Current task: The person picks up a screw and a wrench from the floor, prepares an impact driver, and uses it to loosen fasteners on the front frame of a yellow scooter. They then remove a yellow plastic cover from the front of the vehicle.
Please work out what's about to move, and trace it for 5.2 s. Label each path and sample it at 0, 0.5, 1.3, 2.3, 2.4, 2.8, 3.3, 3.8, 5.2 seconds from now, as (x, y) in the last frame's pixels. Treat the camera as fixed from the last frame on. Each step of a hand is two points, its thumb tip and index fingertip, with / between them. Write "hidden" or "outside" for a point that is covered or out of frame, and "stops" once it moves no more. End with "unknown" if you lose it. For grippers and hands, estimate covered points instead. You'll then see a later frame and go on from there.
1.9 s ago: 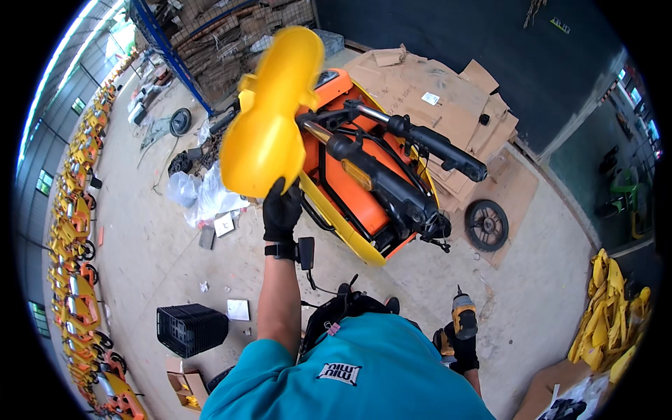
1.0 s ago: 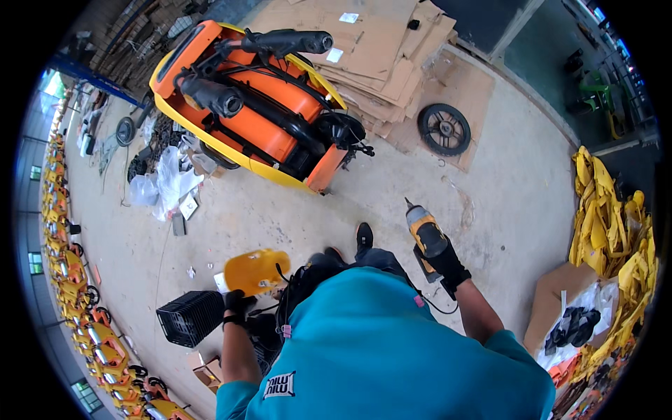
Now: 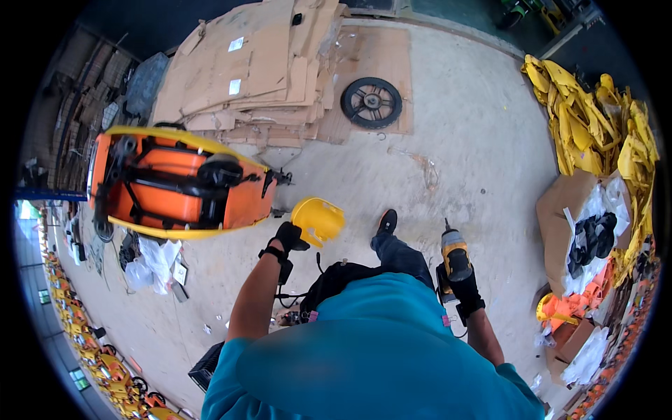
yellow plastic fender cover: (317, 220) (332, 132) (337, 91) (353, 79) stops
yellow and black impact driver: (455, 257) (476, 210) (459, 120) (461, 119) (464, 125) (474, 159) (456, 179) (431, 206) (394, 46)
left hand: (306, 247)/(297, 237) (323, 136)/(323, 139) (331, 79)/(332, 80) (345, 130)/(342, 134) (351, 142)/(348, 144) (336, 219)/(332, 215) (316, 215)/(321, 213) (382, 171)/(389, 168) (285, 101)/(284, 103)
right hand: (443, 267)/(448, 258) (469, 218)/(470, 212) (460, 118)/(452, 125) (461, 119)/(454, 123) (465, 127)/(458, 128) (469, 175)/(466, 165) (456, 187)/(448, 180) (430, 211)/(422, 199) (381, 48)/(377, 57)

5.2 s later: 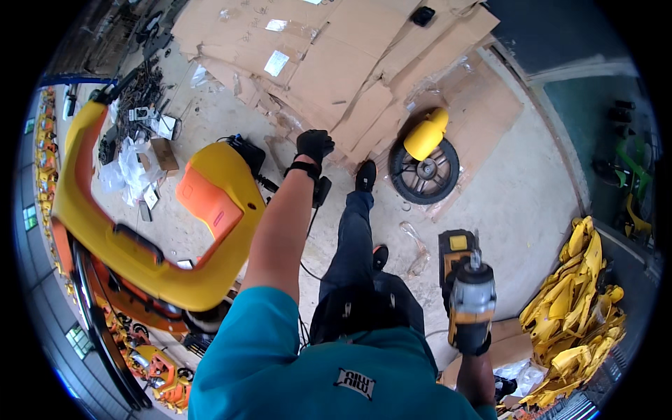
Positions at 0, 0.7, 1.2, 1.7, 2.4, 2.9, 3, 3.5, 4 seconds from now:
yellow and black impact driver: (471, 304) (488, 238) (488, 295) (467, 372) (328, 408) (280, 402) (270, 398) (239, 385) (215, 381)
left hand: (329, 138)/(327, 137) (343, 116)/(340, 117) (400, 111)/(405, 105) (392, 366)/(392, 370) (251, 404)/(249, 395) (255, 364)/(251, 361) (256, 356)/(254, 355) (243, 340)/(243, 341) (235, 336)/(235, 335)
right hand: (463, 286)/(452, 276) (462, 222)/(466, 216) (484, 260)/(472, 253) (456, 372)/(452, 363) (319, 415)/(319, 393) (276, 408)/(274, 389) (267, 404)/(266, 386) (241, 391)/(240, 376) (224, 388)/(221, 376)

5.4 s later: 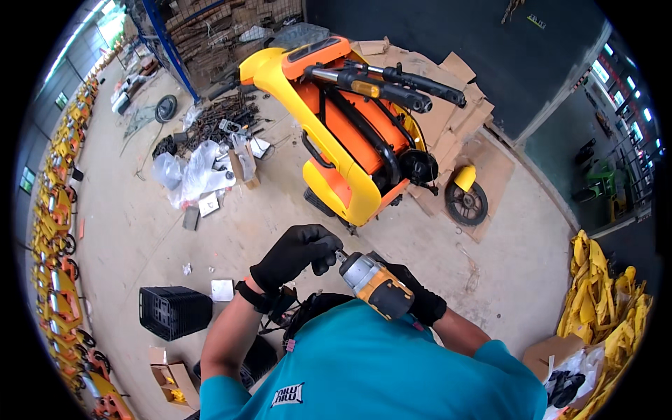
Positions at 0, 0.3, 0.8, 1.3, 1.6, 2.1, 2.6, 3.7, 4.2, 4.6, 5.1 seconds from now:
yellow and black impact driver: (376, 286) (395, 269) (376, 251) (339, 254) (334, 252) (334, 256) (340, 264) hidden hidden hidden hidden
black scooter front fork: (386, 85) (386, 85) (386, 85) (386, 85) (386, 85) (386, 85) (386, 85) (396, 95) (389, 93) stops
left hand: (332, 243)/(338, 248) (359, 218)/(361, 226) (345, 186)/(347, 198) (314, 179)/(315, 189) (316, 178)/(318, 187) (323, 192)/(317, 200) (326, 173)/(326, 184) (428, 134)/(431, 128) (434, 140)/(433, 134) stops
right hand: (377, 268)/(365, 264) (393, 255)/(379, 252) (365, 249)/(364, 241) (322, 247)/(327, 238) (319, 251)/(324, 241) (316, 256)/(328, 243) (319, 266)/(331, 251) unknown

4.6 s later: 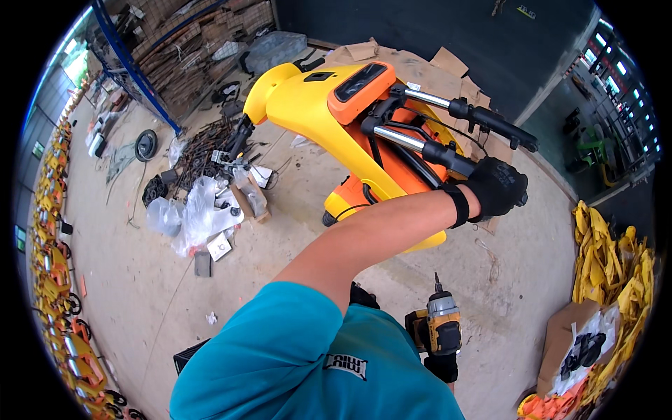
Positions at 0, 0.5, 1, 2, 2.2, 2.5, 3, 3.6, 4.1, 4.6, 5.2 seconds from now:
black scooter front fork: (448, 134) (451, 134) (448, 134) (456, 137) (461, 137) (469, 142) (464, 138) (454, 135) (448, 126) (454, 118) (462, 110)
left hand: (510, 195)/(510, 191) (510, 196)/(511, 191) (509, 196)/(509, 191) (514, 197)/(513, 191) (497, 192)/(503, 168) (487, 191)/(489, 169) (477, 183)/(483, 166) (480, 183)/(489, 166) (476, 169)/(476, 156) (471, 161)/(470, 149) (478, 161)/(478, 146)

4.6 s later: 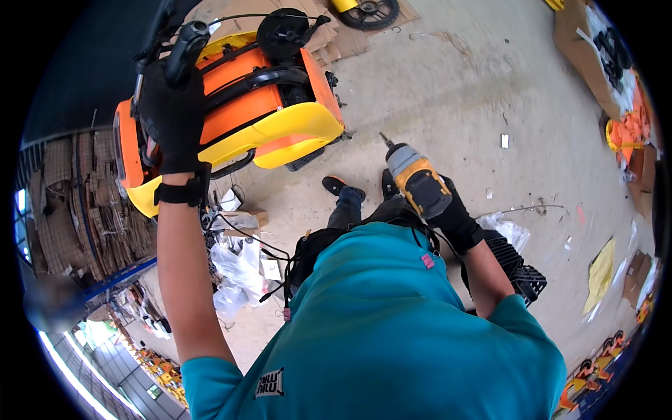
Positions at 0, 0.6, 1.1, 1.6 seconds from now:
yellow and black impact driver: (418, 181) (434, 175) (432, 183) (426, 188)
black scooter front fork: (168, 58) (164, 46) (158, 47) (161, 43)
left hand: (195, 65)/(179, 65) (188, 62)/(170, 60) (181, 65)/(166, 70) (186, 66)/(171, 66)
right hand: (411, 203)/(411, 179) (425, 194)/(429, 175) (424, 203)/(429, 177) (418, 209)/(424, 181)

